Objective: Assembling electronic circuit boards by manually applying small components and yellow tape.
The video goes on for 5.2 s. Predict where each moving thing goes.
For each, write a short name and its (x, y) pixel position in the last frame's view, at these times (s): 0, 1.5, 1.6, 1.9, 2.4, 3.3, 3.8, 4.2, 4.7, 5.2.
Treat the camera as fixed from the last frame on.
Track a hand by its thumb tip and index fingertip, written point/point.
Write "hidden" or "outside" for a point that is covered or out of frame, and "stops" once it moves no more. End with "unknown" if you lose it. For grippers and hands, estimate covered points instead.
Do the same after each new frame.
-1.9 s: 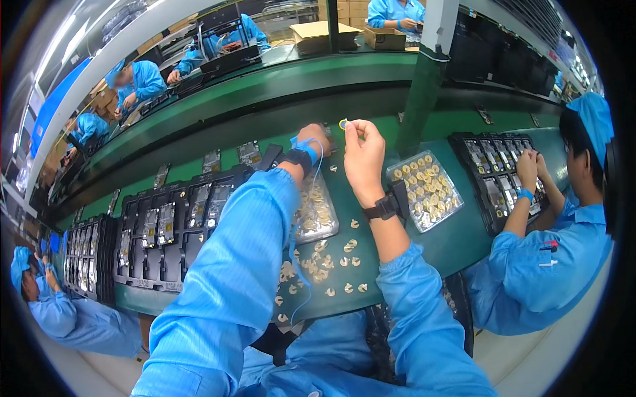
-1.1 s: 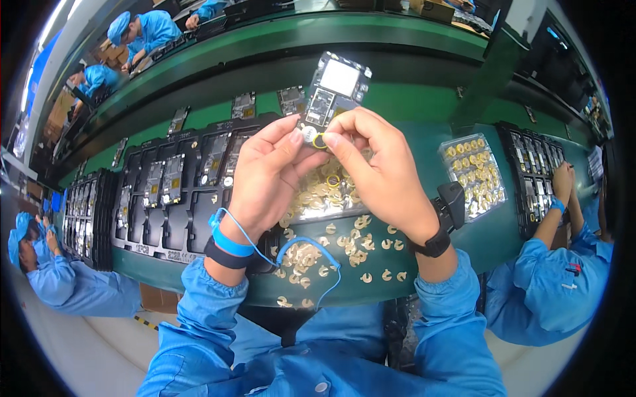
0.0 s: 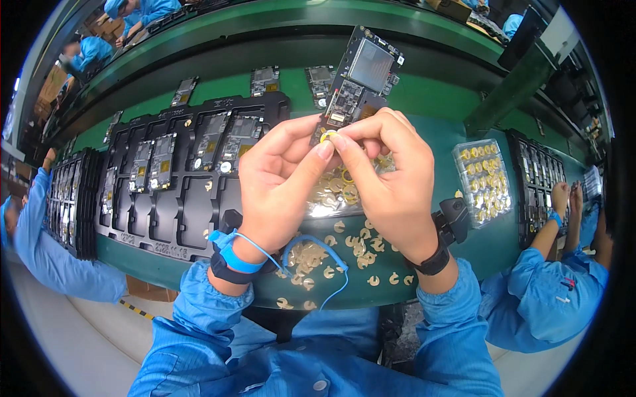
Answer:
circuit board with silver shield: (360, 83) (329, 89) (328, 88) (322, 82) (420, 82) stops
circuit board with silver shield: (321, 84) (321, 84) (321, 84) (321, 84) (321, 84) (329, 76) (280, 84) (295, 108) (309, 164) (314, 118)
small yellow tape ring: (329, 138) (304, 139) (304, 138) (296, 135) (412, 97) (415, 99) (420, 103) stops
small yellow tape ring: hidden hidden hidden hidden hidden hidden (351, 174) (369, 131) (308, 135) (312, 135)
left hand: (326, 148)/(326, 117) (314, 138)/(310, 116) (314, 138)/(310, 115) (316, 136)/(313, 115) (304, 118)/(311, 101) (317, 130)/(314, 109) (272, 117)/(277, 94) (285, 133)/(303, 127) (302, 131)/(323, 149) (302, 128)/(325, 149)
right hand: (341, 145)/(350, 145) (346, 149)/(331, 130) (346, 148)/(331, 129) (360, 126)/(370, 113) (425, 83)/(433, 92) (349, 95)/(351, 80) (359, 181)/(362, 176) (371, 136)/(365, 136) (317, 131)/(320, 121) (326, 155)/(323, 140)

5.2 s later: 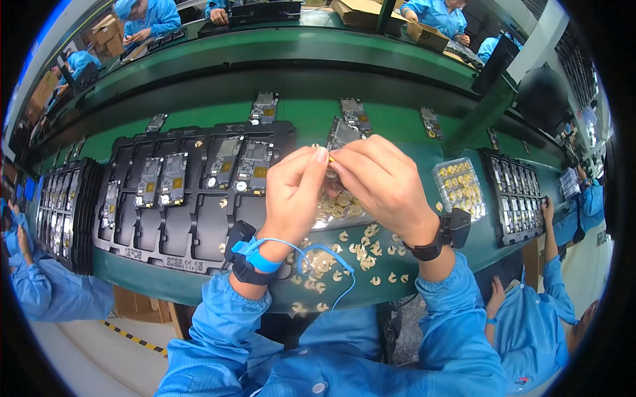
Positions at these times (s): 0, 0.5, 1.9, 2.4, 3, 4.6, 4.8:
circuit board with silver shield: (342, 144) (338, 140) (376, 164) (375, 164) (374, 164) (364, 165) (367, 165)
small yellow tape ring: (330, 158) (326, 158) (363, 183) (361, 187) (363, 190) (358, 180) (361, 183)
left hand: (324, 152)/(337, 169) (320, 156)/(331, 171) (356, 191)/(359, 188) (357, 191)/(359, 190) (358, 194)/(359, 192) (347, 181)/(348, 183) (353, 189)/(354, 186)
right hand: (341, 173)/(342, 161) (342, 174)/(340, 161) (378, 189)/(375, 174) (373, 193)/(371, 182) (376, 197)/(374, 187) (368, 186)/(370, 173) (372, 186)/(373, 177)

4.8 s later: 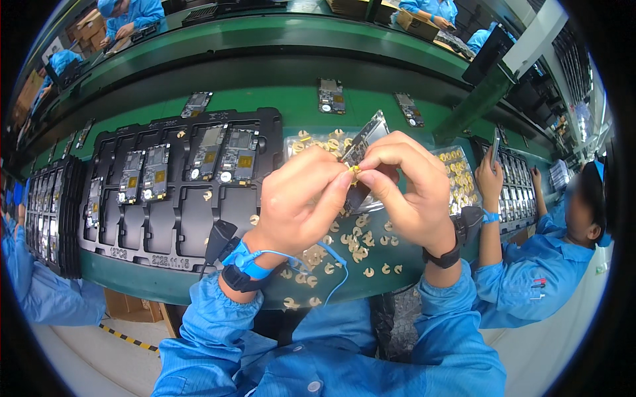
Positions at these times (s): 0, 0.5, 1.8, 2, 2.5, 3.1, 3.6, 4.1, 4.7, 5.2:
circuit board with silver shield: (362, 152) (364, 153) (362, 145) (363, 144) (363, 136) (360, 134) (354, 130) stops
left hand: (346, 178)/(347, 175) (345, 177)/(346, 177) (340, 171)/(344, 171) (340, 171)/(344, 168) (338, 172)/(341, 166) stops
right hand: (366, 174)/(367, 165) (367, 174)/(361, 170) (358, 181)/(361, 171) (360, 178)/(360, 168) (361, 175)/(360, 166) (358, 174)/(357, 165) (356, 174)/(355, 164) (358, 175)/(358, 164) (357, 175)/(357, 164) (352, 173)/(355, 163)

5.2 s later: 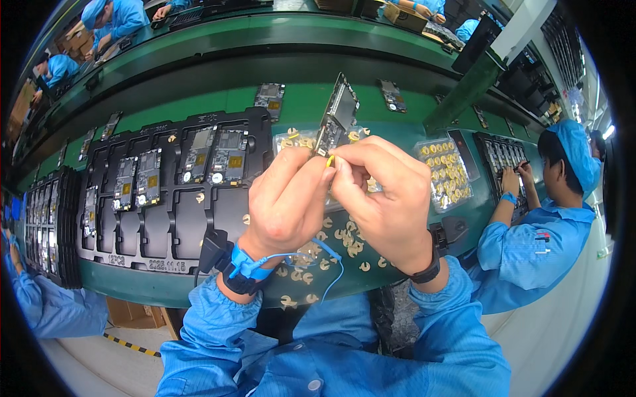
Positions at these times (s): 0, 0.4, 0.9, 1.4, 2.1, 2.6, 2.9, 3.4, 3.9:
circuit board with silver shield: (336, 121) (338, 119) (347, 122) (333, 121) (323, 121) (317, 115) (317, 111) (331, 105) (328, 102)
small yellow tape ring: (331, 161) (335, 159) (347, 161) (322, 160) (321, 160) (318, 160) (313, 158) (322, 158) (325, 156)
left hand: (326, 167)/(325, 159) (322, 178)/(329, 159) (336, 179)/(338, 160) (317, 166)/(319, 156) (311, 170)/(313, 158) (310, 169)/(312, 157) (303, 169)/(309, 155) (313, 169)/(317, 149) (309, 170)/(319, 145)
right hand: (338, 168)/(341, 158) (347, 164)/(341, 151) (356, 166)/(351, 155) (337, 171)/(334, 156) (336, 171)/(340, 156) (331, 174)/(337, 161) (324, 173)/(334, 168) (332, 171)/(338, 159) (333, 172)/(340, 156)

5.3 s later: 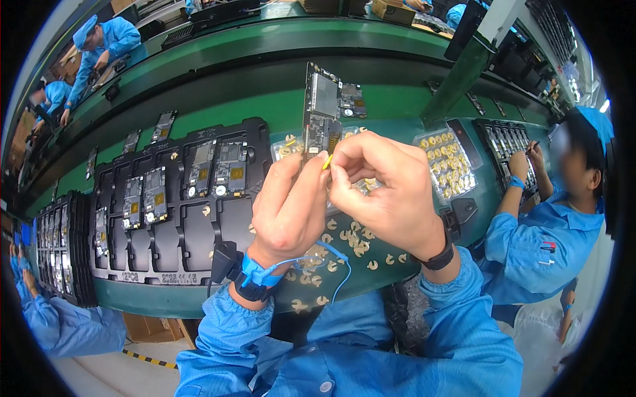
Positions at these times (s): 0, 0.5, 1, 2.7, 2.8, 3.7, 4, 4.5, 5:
circuit board with silver shield: (322, 112) (321, 112) (312, 111) (329, 120) (328, 121) (357, 148) (309, 125) (156, 292) (147, 286)
circuit board with silver shield: (351, 99) (351, 99) (351, 99) (351, 99) (351, 99) (351, 99) (395, 91) (241, 155) (206, 232)
small yellow tape ring: (327, 162) (326, 158) (320, 154) (339, 158) (338, 158) (337, 179) (306, 154) (154, 326) (140, 309)
left hand: (318, 172)/(320, 153) (320, 169)/(320, 151) (315, 169)/(313, 149) (330, 170)/(330, 152) (329, 170)/(329, 153) (326, 185)/(331, 177) (308, 165)/(309, 160) (153, 332)/(163, 323) (137, 317)/(141, 305)
right hand: (333, 175)/(342, 164) (333, 167)/(341, 159) (329, 170)/(334, 157) (349, 163)/(353, 158) (349, 163)/(352, 158) (382, 106)/(385, 116) (396, 102)/(402, 83) (285, 144)/(295, 133) (202, 229)/(223, 225)

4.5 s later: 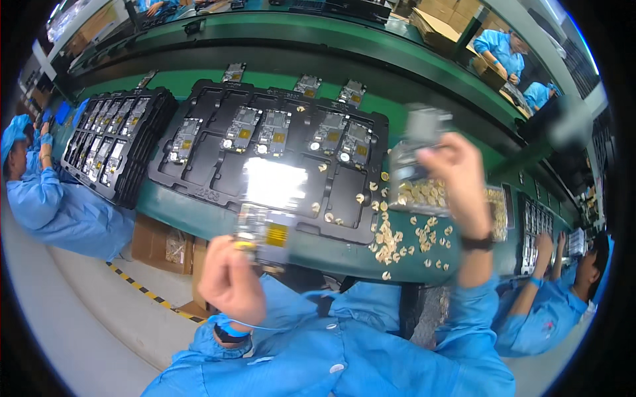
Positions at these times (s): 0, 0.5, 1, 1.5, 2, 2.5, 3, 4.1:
circuit board with silver shield: (268, 211) (234, 202) (270, 186) (370, 136) (296, 146) (199, 202) (235, 225) (415, 298)
circuit board with silver shield: (417, 144) (312, 180) (315, 186) stops
circuit board with silver shield: (352, 93) (352, 93) (352, 93) (352, 93) (381, 105) (348, 101) (286, 160) (363, 203)
small yellow tape ring: (243, 244) (210, 221) (242, 196) (345, 137) (269, 158) (181, 217) (217, 234) (417, 277)
left hand: (241, 250)/(253, 245) (202, 228)/(213, 218) (242, 197)/(251, 189) (340, 142)/(340, 134) (263, 164)/(266, 158) (177, 223)/(185, 216) (210, 240)/(213, 234) (415, 275)/(411, 281)
right hand: (423, 150)/(429, 146) (308, 178)/(324, 183) (503, 222)/(497, 224) (479, 178)/(479, 173) (380, 111)/(386, 79) (368, 90)/(365, 76) (291, 163)/(291, 144) (420, 288)/(431, 271)

